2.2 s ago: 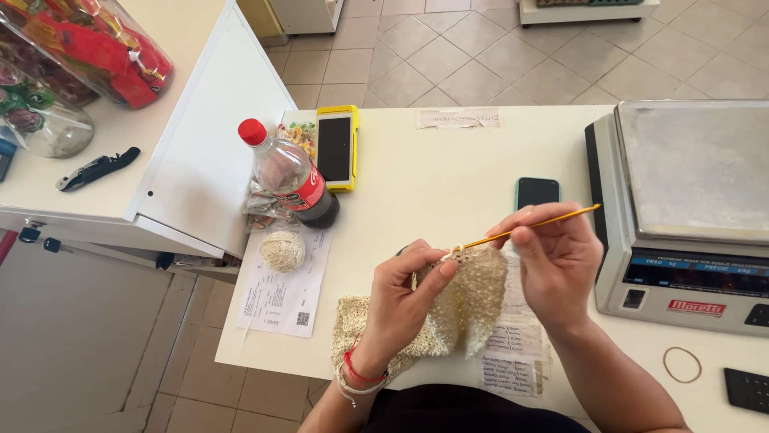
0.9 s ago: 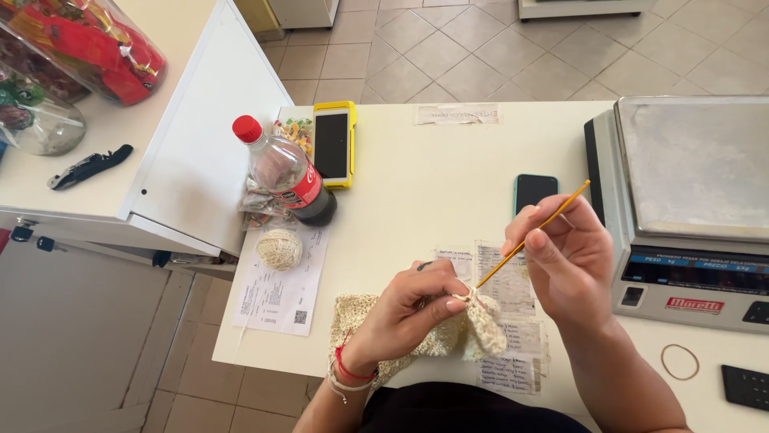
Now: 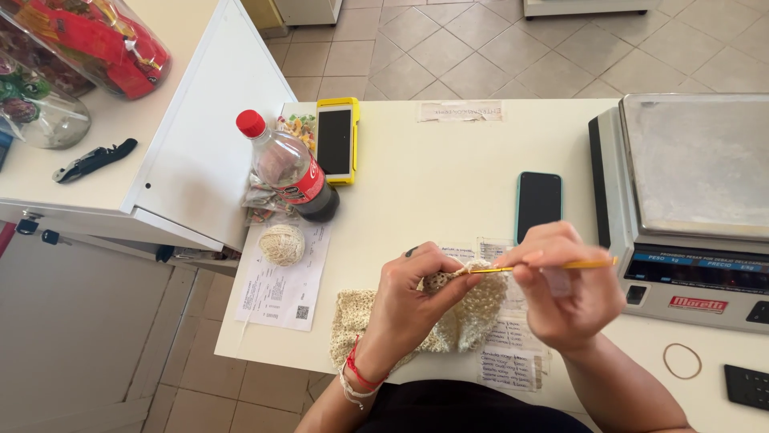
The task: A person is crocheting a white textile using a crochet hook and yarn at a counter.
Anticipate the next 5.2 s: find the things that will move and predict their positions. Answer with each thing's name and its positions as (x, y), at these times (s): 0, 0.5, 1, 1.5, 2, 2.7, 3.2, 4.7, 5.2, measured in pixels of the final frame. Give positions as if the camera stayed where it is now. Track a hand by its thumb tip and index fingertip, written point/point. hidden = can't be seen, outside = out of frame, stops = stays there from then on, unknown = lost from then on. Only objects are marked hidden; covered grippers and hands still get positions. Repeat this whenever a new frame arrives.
golden crochet hook: (538, 266) (471, 288) (516, 224) (510, 282) (506, 250) (502, 234) (479, 224) (488, 215) (491, 208)
left hand: (477, 278)/(472, 277) (457, 265)/(448, 266) (452, 262)/(449, 260) (447, 252)/(448, 249) (457, 278)/(458, 263) (460, 289)/(448, 298) (434, 260)/(438, 264) (446, 246)/(450, 261) (450, 277)/(444, 269)
right hand: (519, 265)/(534, 262) (459, 276)/(464, 278) (510, 223)/(519, 222) (483, 273)/(485, 294) (500, 257)/(511, 244) (507, 230)/(507, 222) (443, 261)/(429, 284) (468, 225)/(462, 218) (476, 211)/(482, 204)

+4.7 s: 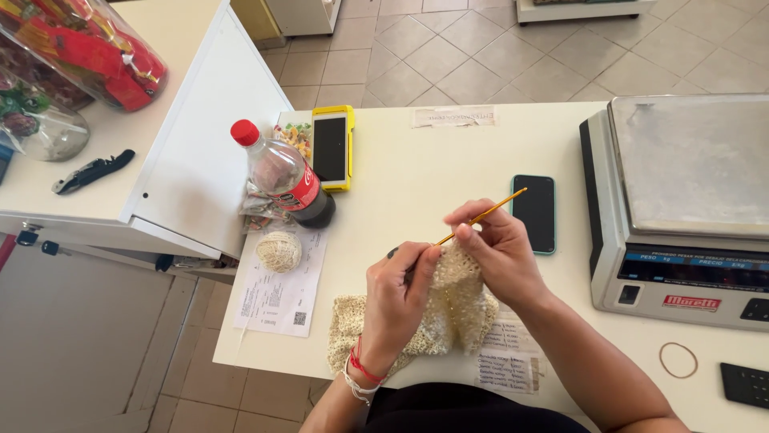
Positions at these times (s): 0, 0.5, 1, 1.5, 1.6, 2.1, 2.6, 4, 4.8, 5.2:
golden crochet hook: (478, 218) (481, 211) (501, 233) (478, 262) (481, 256) (488, 246) (502, 225) (508, 228) (466, 252) (489, 237)
left hand: (436, 249)/(441, 264) (442, 280)/(436, 272) (437, 265)/(438, 262) (433, 265)/(433, 261) (436, 269)/(434, 262) (449, 263)/(447, 261) (450, 265)/(450, 258) (445, 287)/(452, 288) (460, 290)/(456, 285) (458, 285)/(450, 273)
right hand: (459, 228)/(453, 221) (466, 215)/(472, 208) (473, 242)/(492, 232) (449, 261)/(458, 259) (454, 261)/(465, 257) (462, 251)/(470, 242) (492, 222)/(504, 219) (504, 231)/(510, 225) (471, 246)/(468, 253) (491, 235)/(482, 241)

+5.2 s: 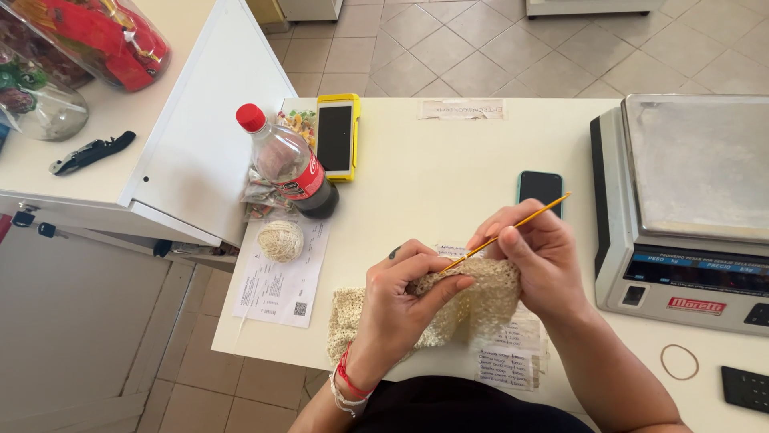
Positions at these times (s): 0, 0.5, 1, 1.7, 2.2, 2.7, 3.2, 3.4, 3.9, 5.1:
golden crochet hook: (505, 233) (533, 235) (501, 258) (515, 272) (529, 235) (523, 215) (528, 245) (498, 277) (535, 224) (526, 218)
left hand: (470, 281)/(461, 270) (469, 278)/(462, 267) (459, 278)/(459, 274) (450, 259)/(444, 250) (466, 280)/(471, 273) (472, 279)/(468, 274) (457, 263)/(452, 260) (455, 260)/(445, 260) (454, 267)/(453, 261) (456, 277)/(461, 277)
right hand: (506, 232)/(496, 238) (525, 233)/(529, 230) (486, 263)/(505, 256) (506, 264)/(493, 282) (522, 237)/(526, 234) (529, 207)/(528, 209) (512, 246)/(525, 244) (479, 275)/(485, 269) (529, 223)/(537, 217) (527, 215)/(529, 215)

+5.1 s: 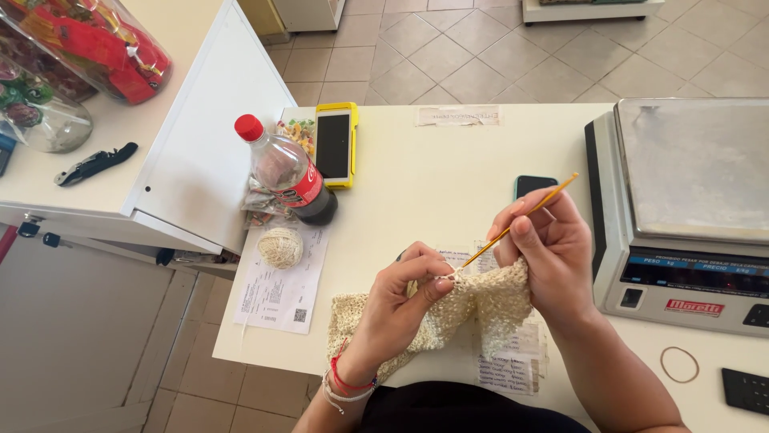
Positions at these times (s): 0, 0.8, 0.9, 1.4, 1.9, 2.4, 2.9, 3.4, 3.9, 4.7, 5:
golden crochet hook: (517, 223) (500, 265) (503, 268) (463, 276) (506, 228) (476, 265) (506, 228) (488, 231) (482, 276) (493, 229) (478, 269)
cream crocheted textile: (449, 310) (437, 309) (437, 308) (435, 313) (439, 305) (436, 308) (441, 313) (434, 309) (426, 308) (431, 304) (424, 305)
left hand: (450, 281)/(456, 282) (445, 263)/(433, 266) (444, 263)/(433, 268) (442, 264)/(434, 263) (444, 270)/(440, 260) (444, 262)/(444, 254) (445, 289)/(448, 289) (435, 280)/(429, 275) (432, 267)/(423, 265) (439, 266)/(435, 265) (433, 251)/(426, 252)
right hand: (518, 219)/(520, 219) (481, 263)/(497, 260) (479, 267)/(496, 266) (451, 275)/(456, 271) (496, 229)/(503, 230) (467, 268)/(468, 266) (508, 223)/(510, 223) (485, 228)/(494, 232) (474, 275)/(478, 272) (489, 225)/(496, 224) (450, 261)/(458, 265)

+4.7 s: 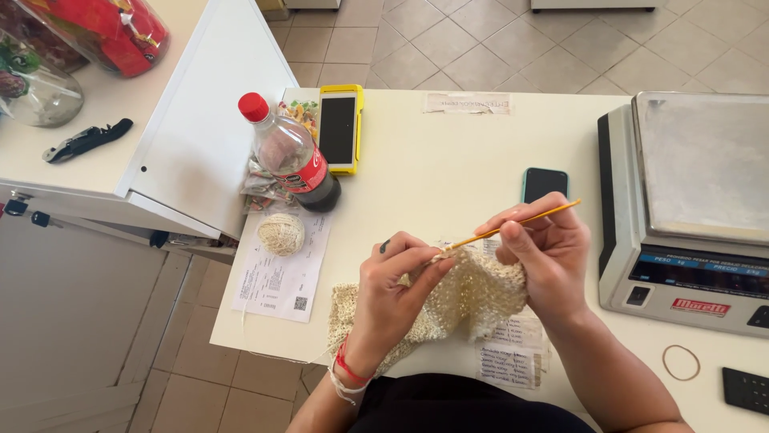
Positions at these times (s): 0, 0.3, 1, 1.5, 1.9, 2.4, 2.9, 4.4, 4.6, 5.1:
golden crochet hook: (512, 225) (498, 267) (508, 221) (486, 219) (482, 224) (472, 224) (486, 209) (501, 256) (473, 266) (524, 218)
left hand: (455, 261)/(450, 261) (449, 246)/(442, 246) (450, 276)/(455, 274) (452, 275)/(454, 278) (450, 262)/(442, 256) (460, 273)/(438, 241) (445, 262)/(440, 257) (448, 244)/(440, 244) (450, 248)/(450, 245) (465, 280)/(470, 285)
right hand: (509, 220)/(515, 219) (469, 257)/(477, 262) (508, 215)/(511, 211) (490, 208)/(493, 211) (487, 216)/(490, 216) (465, 222)/(456, 227) (481, 201)/(482, 200) (481, 249)/(489, 257) (453, 262)/(456, 267) (527, 212)/(525, 209)

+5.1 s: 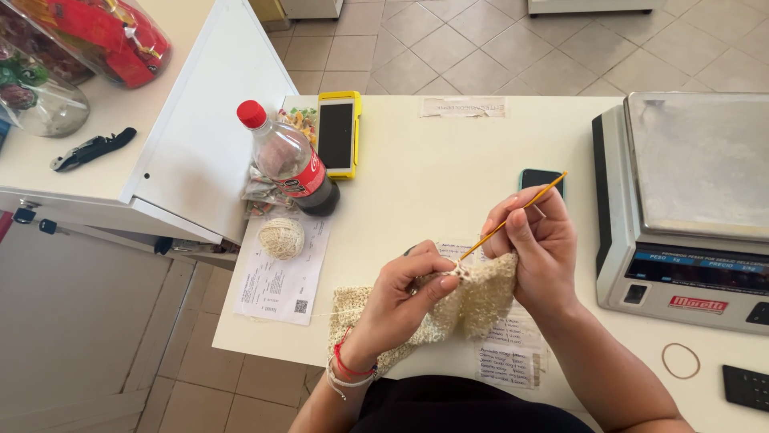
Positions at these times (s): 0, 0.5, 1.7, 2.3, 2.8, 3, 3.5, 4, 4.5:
golden crochet hook: (513, 216) (499, 214) (517, 224) (478, 264) (520, 227) (517, 225) (493, 224) (505, 247) (475, 259)
left hand: (457, 278)/(461, 283) (453, 273)/(453, 264) (445, 261)/(446, 261) (445, 256)/(448, 245) (455, 288)/(460, 289) (452, 288)/(458, 289) (451, 267)/(439, 260) (448, 256)/(435, 257) (448, 257)/(440, 258)
right hand: (516, 210)/(514, 208) (503, 204)/(507, 204) (517, 216)/(527, 215) (470, 267)/(467, 262) (526, 226)/(525, 220) (526, 220)/(523, 215) (498, 214)/(503, 214) (483, 245)/(498, 245) (459, 264)/(469, 263)

